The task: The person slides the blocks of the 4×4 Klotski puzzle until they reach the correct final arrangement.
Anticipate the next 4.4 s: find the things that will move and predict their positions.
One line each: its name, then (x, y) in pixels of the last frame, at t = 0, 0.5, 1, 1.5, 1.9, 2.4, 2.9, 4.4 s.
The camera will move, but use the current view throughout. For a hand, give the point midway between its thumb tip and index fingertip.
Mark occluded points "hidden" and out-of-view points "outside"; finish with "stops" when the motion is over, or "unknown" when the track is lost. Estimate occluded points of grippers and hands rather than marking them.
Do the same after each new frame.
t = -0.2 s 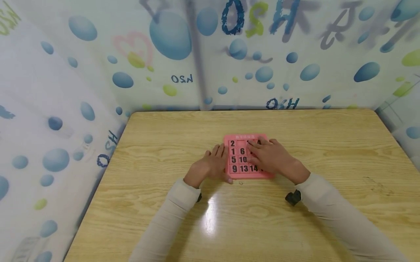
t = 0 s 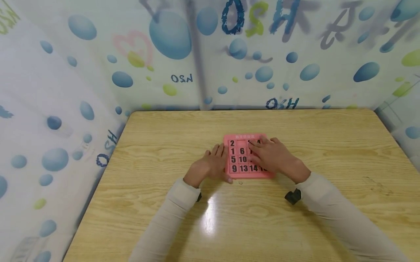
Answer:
pink number 2 tile: (232, 143) (232, 143) (240, 144) stops
right hand: (244, 152) (230, 153) (237, 151) (233, 158) (230, 156) (230, 153) (232, 166) (231, 176)

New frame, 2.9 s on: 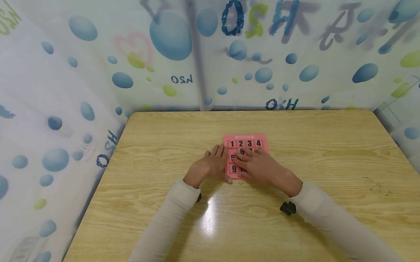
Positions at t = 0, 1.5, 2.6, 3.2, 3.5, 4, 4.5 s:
pink number 9 tile: (234, 170) (234, 165) (234, 161) stops
pink number 13 tile: (243, 170) hidden (241, 169) (234, 169) stops
pink number 14 tile: hidden hidden hidden hidden (254, 169) (247, 169) (244, 169)
right hand: (232, 166) (231, 176) (244, 175) (240, 176) (254, 174) (254, 177) (259, 173)

